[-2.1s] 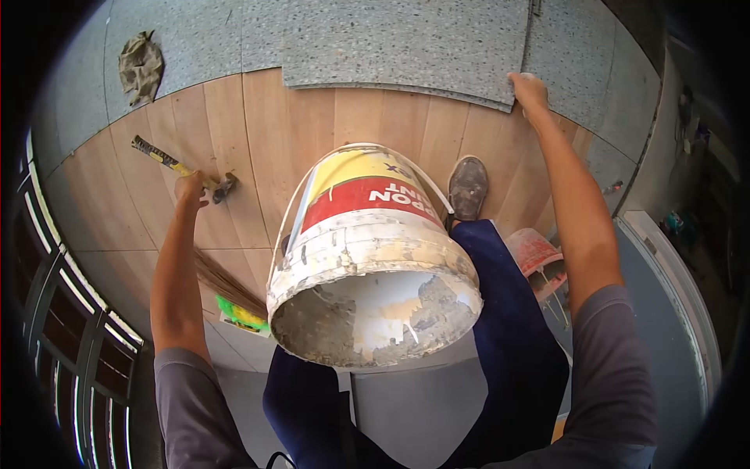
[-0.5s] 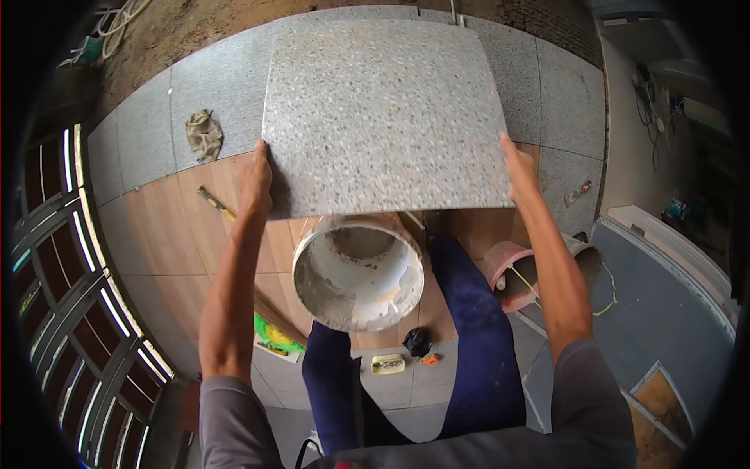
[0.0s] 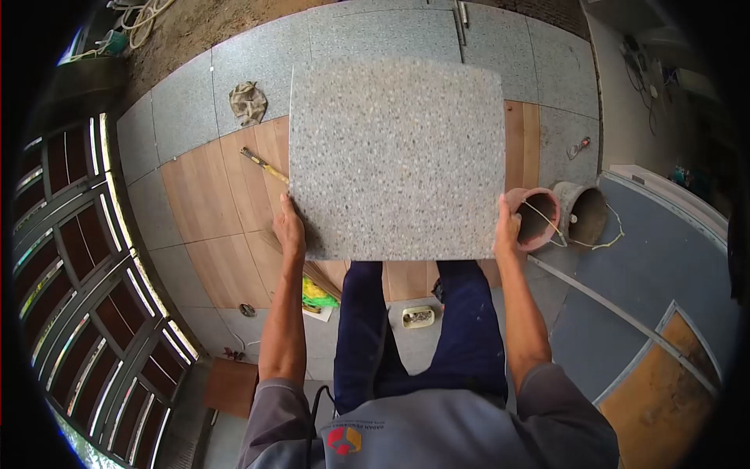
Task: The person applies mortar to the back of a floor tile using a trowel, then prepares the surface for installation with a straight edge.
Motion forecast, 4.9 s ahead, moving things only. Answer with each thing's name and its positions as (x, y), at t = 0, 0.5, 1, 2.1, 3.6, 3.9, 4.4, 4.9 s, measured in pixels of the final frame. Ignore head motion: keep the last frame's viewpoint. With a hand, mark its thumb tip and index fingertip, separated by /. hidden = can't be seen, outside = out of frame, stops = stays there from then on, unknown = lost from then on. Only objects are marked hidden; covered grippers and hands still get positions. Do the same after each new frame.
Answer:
large speckled grey floor tile with ribbed brown back: (397, 159) (388, 171) (390, 167) (488, 189) (404, 211) (393, 191) stops
left hand: (283, 197)/(295, 218) (295, 198)/(305, 215) (301, 197)/(309, 219) (345, 169)/(359, 172) (336, 253)/(345, 239) (312, 200)/(322, 196) (315, 190)/(323, 189) (316, 193)/(318, 201)
right hand: (503, 196)/(498, 221) (484, 201)/(475, 222) (475, 200)/(469, 217) (595, 250)/(589, 240) (509, 184)/(499, 188) (486, 177)/(485, 191) (478, 175)/(472, 184) (490, 195)/(489, 199)

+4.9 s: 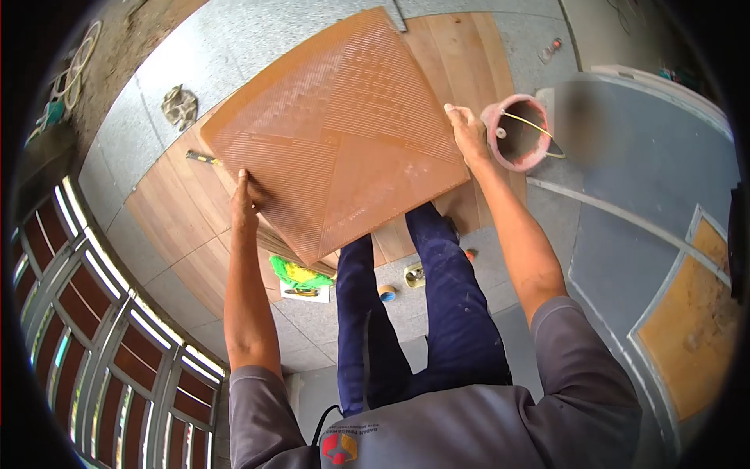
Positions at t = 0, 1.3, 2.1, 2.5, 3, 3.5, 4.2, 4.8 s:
red mortar bucket with yellow handle: (517, 132) (517, 132) (499, 132) (502, 134) (483, 133) (478, 132) (507, 137) (504, 136)
trowel with pale handle: hidden hidden (505, 152) (496, 153) (487, 155) (511, 142) (513, 153) (521, 130)
left hand: (242, 170)/(254, 178) (304, 232)/(278, 232) (394, 201)/(370, 188) (425, 203)/(406, 190) (507, 206)/(499, 197) (456, 125)/(439, 129) (495, 132)/(488, 126) (495, 134)/(485, 131)
right hand: (448, 108)/(452, 115) (525, 131)/(521, 135) (536, 151)/(529, 153) (508, 136)/(505, 142) (491, 151)/(492, 156) (517, 154)/(517, 150) (510, 162)/(509, 162) (526, 143)/(527, 138)

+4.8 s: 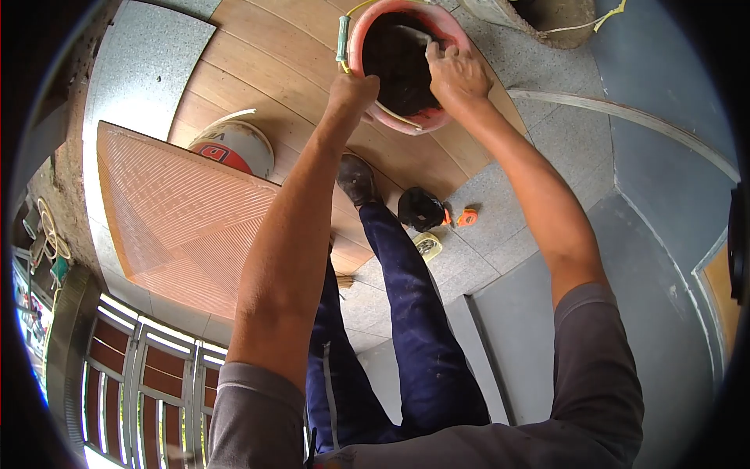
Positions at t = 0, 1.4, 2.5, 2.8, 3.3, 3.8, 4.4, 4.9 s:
red mortar bucket with yellow handle: (408, 64) (182, 409) (178, 418) (182, 412) (186, 406) (195, 396) stops
trowel with pale handle: (427, 43) (321, 316) (175, 388) (168, 321) (172, 311) (191, 300) (170, 270) (147, 232)
left hand: (377, 80)/(365, 82) (202, 468)/(188, 444) (201, 433)/(192, 426) (205, 430)/(196, 423) (208, 428)/(200, 420) (218, 423)/(209, 415) stops
right hand: (441, 62)/(442, 51) (314, 374)/(299, 327) (199, 421)/(189, 398) (183, 348)/(180, 332) (183, 338)/(191, 323) (191, 321)/(206, 314) (178, 289)/(175, 279) (148, 258)/(163, 235)

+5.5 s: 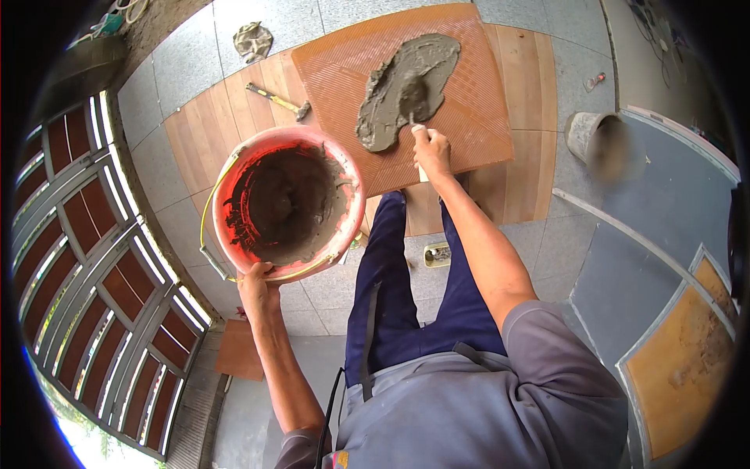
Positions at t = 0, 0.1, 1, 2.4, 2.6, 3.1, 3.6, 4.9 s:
trowel with pale handle: (412, 116) (411, 108) (408, 132) (492, 135) (465, 137) (475, 42) (463, 42) (342, 57)
left hand: (266, 263)/(255, 247) (267, 264)/(256, 248) (273, 263)/(260, 250) (271, 264)/(263, 247) (269, 265)/(260, 248) (270, 264)/(261, 249) (273, 261)/(261, 246) (281, 269)/(270, 256)
right hand: (417, 129)/(415, 141) (412, 117)/(409, 131) (423, 140)/(429, 137) (492, 151)/(493, 155) (471, 157)/(477, 146) (491, 55)/(493, 45) (471, 50)/(471, 57) (342, 64)/(348, 70)

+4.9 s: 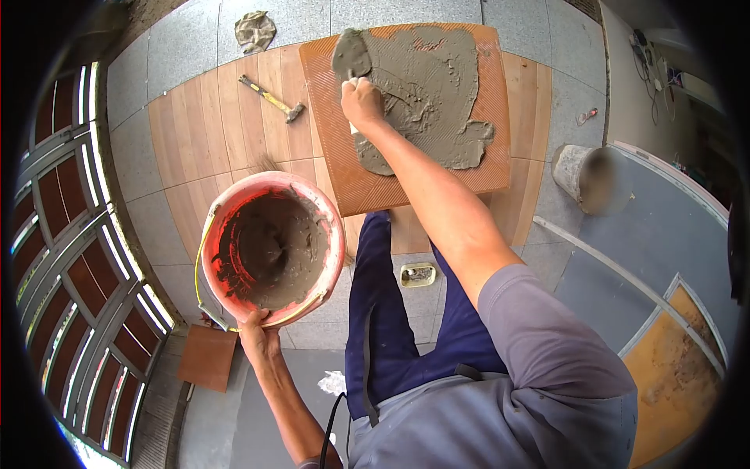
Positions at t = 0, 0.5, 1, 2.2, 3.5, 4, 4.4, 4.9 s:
trowel with pale handle: (352, 73) (384, 104) (377, 166) (393, 129) (387, 145) (486, 163) (458, 166) (391, 180)
left hand: (264, 312)/(250, 294) (265, 310)/(251, 292) (265, 310)/(252, 295) (275, 320)/(265, 307) (264, 319)/(258, 303) (261, 315)/(253, 295) stops
right hand: (350, 81)/(354, 88) (387, 115)/(390, 121) (393, 179)/(396, 175) (412, 129)/(415, 126) (398, 167)/(405, 163) (489, 182)/(491, 180) (469, 185)/(471, 188) (397, 201)/(405, 196)

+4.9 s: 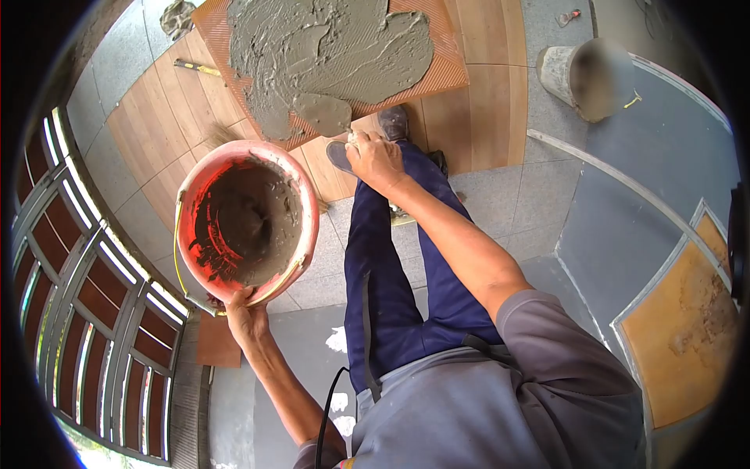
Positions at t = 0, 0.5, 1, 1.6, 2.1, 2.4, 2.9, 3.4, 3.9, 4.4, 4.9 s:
red mortar bucket with yellow handle: (247, 223) (248, 219) (249, 215) (245, 206) (244, 211) (243, 217) (246, 218) (243, 220) (246, 223) stops
trowel with pale handle: (341, 125) (454, 96) (429, 52) outside outside (245, 18) outside (229, 9) (227, 62) (291, 0) (258, 62)
right hand: (351, 145)/(360, 138) (460, 116)/(466, 114) (453, 66)/(458, 59) outside outside (244, 30)/(258, 34) outside/(352, 12) (227, 14)/(236, 22) (239, 63)/(249, 71) (292, 4)/(297, 17) (265, 72)/(280, 69)

